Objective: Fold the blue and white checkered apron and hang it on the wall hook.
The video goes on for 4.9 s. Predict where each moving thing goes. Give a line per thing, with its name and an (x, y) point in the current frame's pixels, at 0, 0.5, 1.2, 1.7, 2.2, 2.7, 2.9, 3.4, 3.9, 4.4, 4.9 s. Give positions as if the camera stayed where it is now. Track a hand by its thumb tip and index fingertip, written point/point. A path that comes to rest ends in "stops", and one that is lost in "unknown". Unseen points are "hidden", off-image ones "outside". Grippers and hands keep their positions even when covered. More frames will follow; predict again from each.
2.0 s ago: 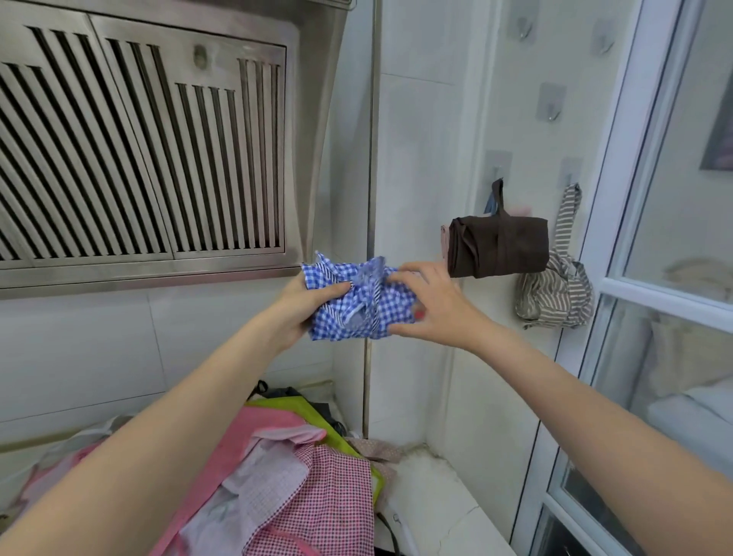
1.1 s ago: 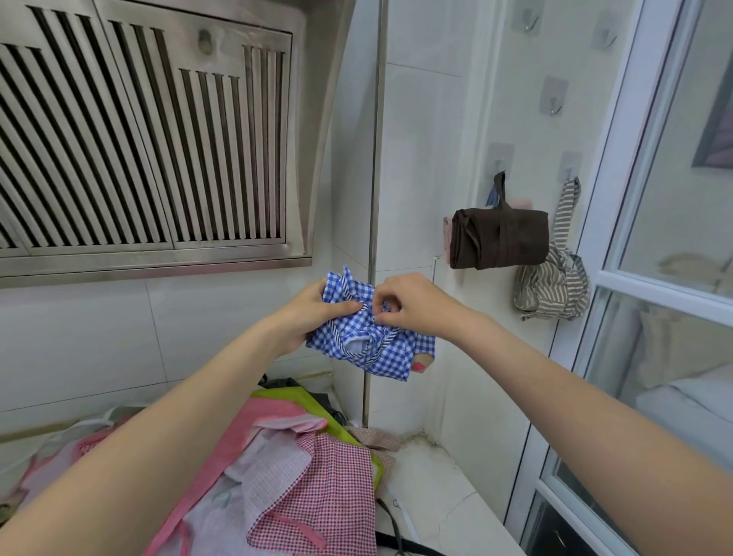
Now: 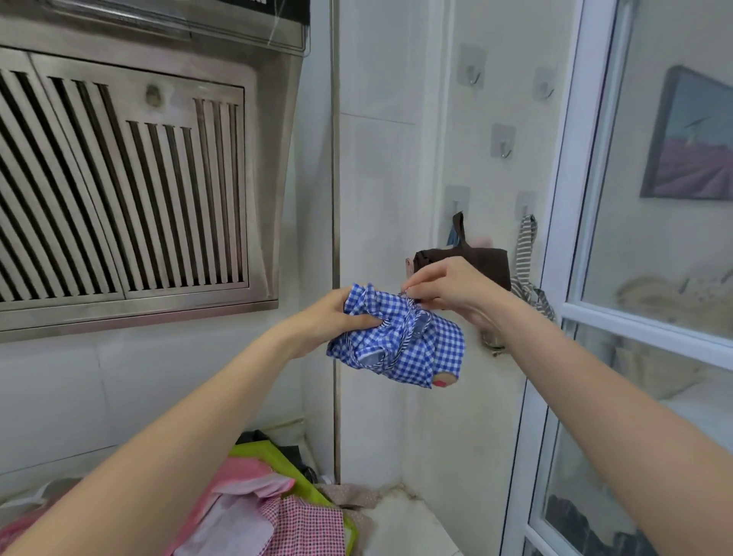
blue and white checkered apron: (399, 338) (480, 244) (475, 240) (543, 227) (546, 245) (542, 247) (543, 246) (541, 249) (539, 254) (542, 259) (534, 261)
left hand: (383, 321)/(387, 306) (461, 229)/(450, 225) (457, 223)/(449, 225) (529, 213)/(507, 204) (531, 235)/(510, 223) (525, 236)/(505, 225) (526, 235)/(506, 224) (526, 239)/(507, 225) (516, 232)/(513, 221) (521, 229)/(513, 224) (517, 256)/(521, 246)
right hand: (408, 294)/(401, 292) (477, 199)/(477, 193) (465, 201)/(469, 193) (533, 184)/(535, 176) (539, 205)/(545, 197) (528, 213)/(537, 204) (537, 208)/(544, 197) (531, 213)/(540, 200) (533, 218)/(530, 215) (567, 218)/(550, 218) (531, 275)/(543, 254)

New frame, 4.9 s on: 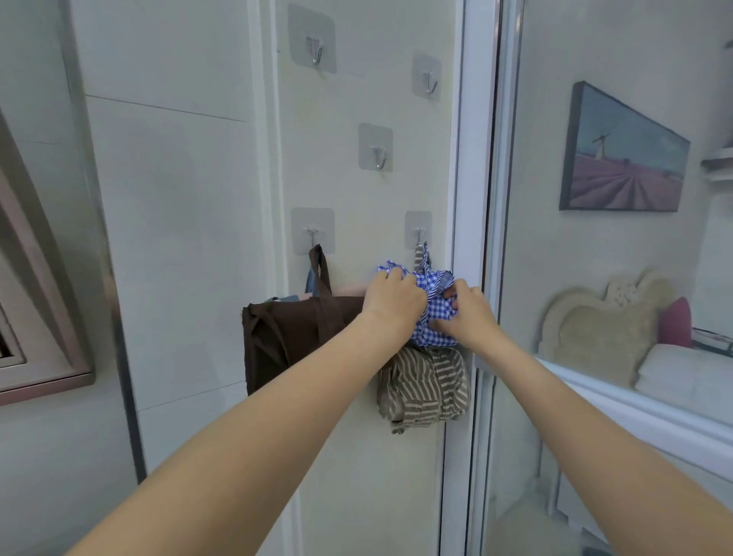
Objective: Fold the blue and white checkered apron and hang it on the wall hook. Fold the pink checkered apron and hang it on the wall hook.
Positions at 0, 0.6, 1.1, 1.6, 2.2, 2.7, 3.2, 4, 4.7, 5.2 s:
left hand: (405, 300)/(411, 285) (408, 302)/(406, 258) (406, 297)/(399, 272) (314, 323)/(332, 331) outside outside outside unknown
right hand: (427, 323)/(442, 292) (441, 279)/(445, 289) (455, 279)/(445, 282) (375, 268)/(334, 280) outside outside outside unknown

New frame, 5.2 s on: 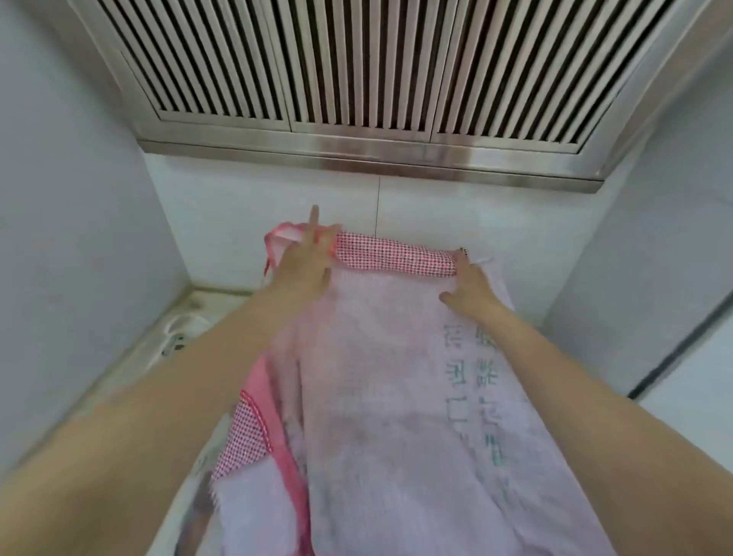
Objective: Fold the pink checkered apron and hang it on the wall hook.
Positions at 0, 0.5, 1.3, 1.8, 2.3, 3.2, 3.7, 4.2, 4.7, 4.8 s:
pink checkered apron: (389, 401) (404, 446) (363, 521) (373, 497) (369, 513) outside (340, 507) (342, 491) (344, 506) (352, 519)
left hand: (319, 266)/(334, 233) (324, 452)/(330, 422) (154, 521)/(174, 499) outside (363, 541)/(366, 524) (190, 536)/(183, 530) (232, 496)/(240, 460) (224, 471)/(234, 437) outside/(305, 538) outside
right hand: (441, 295)/(456, 248) (419, 407)/(430, 414) (463, 543)/(451, 518) outside/(391, 526) outside/(383, 501) outside (422, 480)/(429, 485) (416, 492)/(414, 470) outside/(413, 531) outside/(429, 546)

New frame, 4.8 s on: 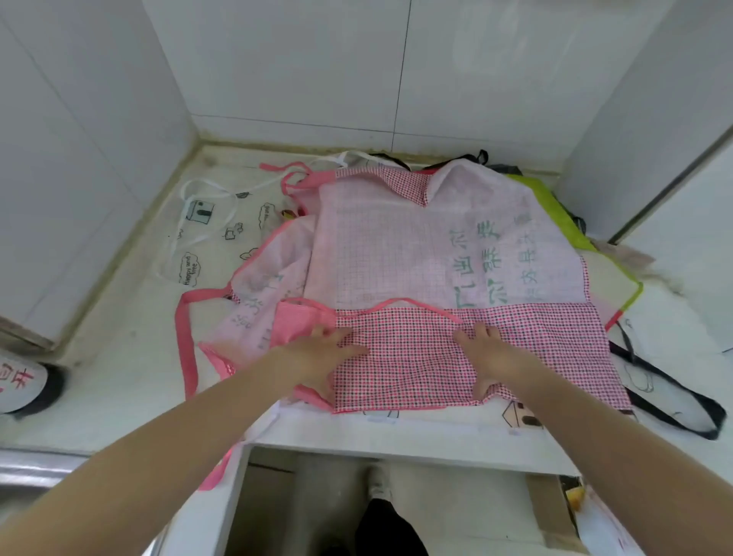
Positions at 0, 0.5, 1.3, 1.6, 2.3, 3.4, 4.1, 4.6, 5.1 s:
pink checkered apron: (407, 298) (418, 309) (418, 302) (377, 298) (383, 317) (403, 276) (401, 312) (406, 309) (416, 297)
left hand: (333, 399)/(367, 347) (292, 326)/(293, 331) (261, 319)/(248, 321) (182, 237)/(177, 236) (313, 338)/(321, 319) (311, 128)/(307, 137) (318, 258)/(316, 261) (366, 218)/(369, 203) (347, 202)/(340, 200)
right hand: (480, 398)/(457, 334) (403, 325)/(388, 308) (295, 331)/(270, 296) (278, 309)/(263, 274) (440, 362)/(431, 335) (486, 171)/(484, 159) (497, 288)/(501, 269) (463, 229)/(468, 230) (404, 193)/(408, 185)

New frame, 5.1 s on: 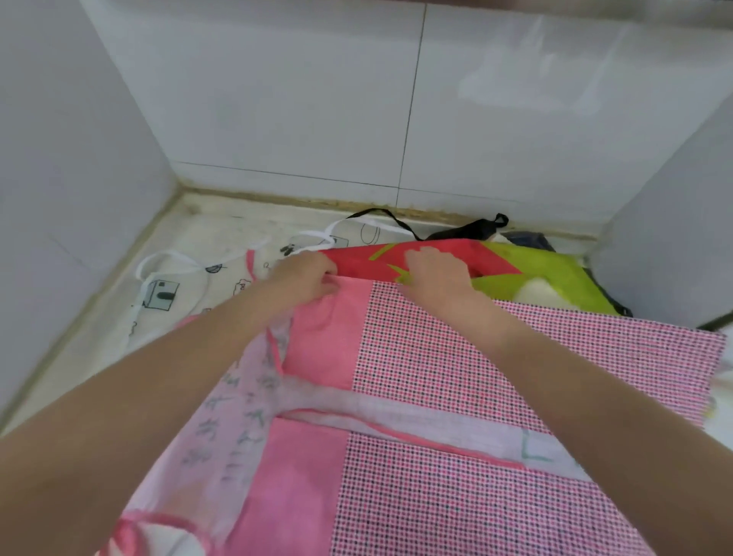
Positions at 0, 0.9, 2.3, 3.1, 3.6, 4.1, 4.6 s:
pink checkered apron: (412, 418) (384, 400) (394, 443) (396, 427) (436, 386) (423, 380) (423, 386)
left hand: (334, 284)/(322, 288) (157, 281)/(178, 252) (316, 514)/(362, 454) (297, 465)/(316, 451) (311, 296)/(312, 306) (327, 294)/(316, 303) (335, 284)/(336, 288)
right hand: (403, 280)/(409, 266) (342, 286)/(335, 258) (496, 473)/(501, 453) outside (587, 360)/(570, 342) (500, 332)/(515, 343) (501, 365)/(520, 361)

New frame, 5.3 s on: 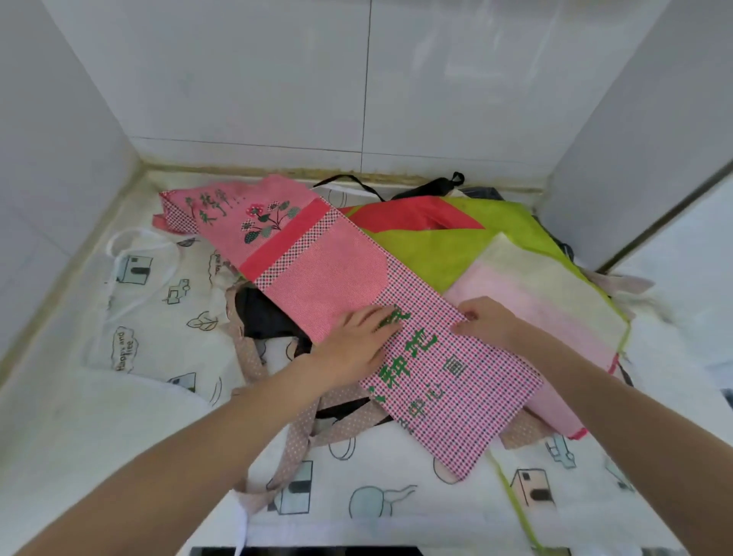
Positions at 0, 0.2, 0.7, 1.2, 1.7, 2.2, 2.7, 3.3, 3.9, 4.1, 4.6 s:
pink checkered apron: (344, 292) (347, 302) (330, 351) (349, 379) (329, 366) (321, 357) (323, 360) (322, 356) (314, 371) (317, 373) (314, 382)
left hand: (383, 349)/(397, 320) (376, 405)/(390, 377) (316, 493)/(336, 436) (388, 536)/(378, 500) (336, 520)/(338, 511) (314, 491)/(309, 527) (384, 551)/(369, 459) (322, 505)/(312, 449) (283, 461)/(273, 506) (282, 488)/(275, 527) (373, 523)/(348, 437)
right hand: (448, 328)/(445, 327) (466, 344)/(466, 347) (447, 451)/(438, 411) (475, 475)/(440, 459) (416, 485)/(415, 482) (390, 444)/(399, 441) (404, 412)/(407, 402) (408, 525)/(376, 432) (399, 438)/(397, 438) (391, 426)/(400, 454) (389, 424)/(403, 449)

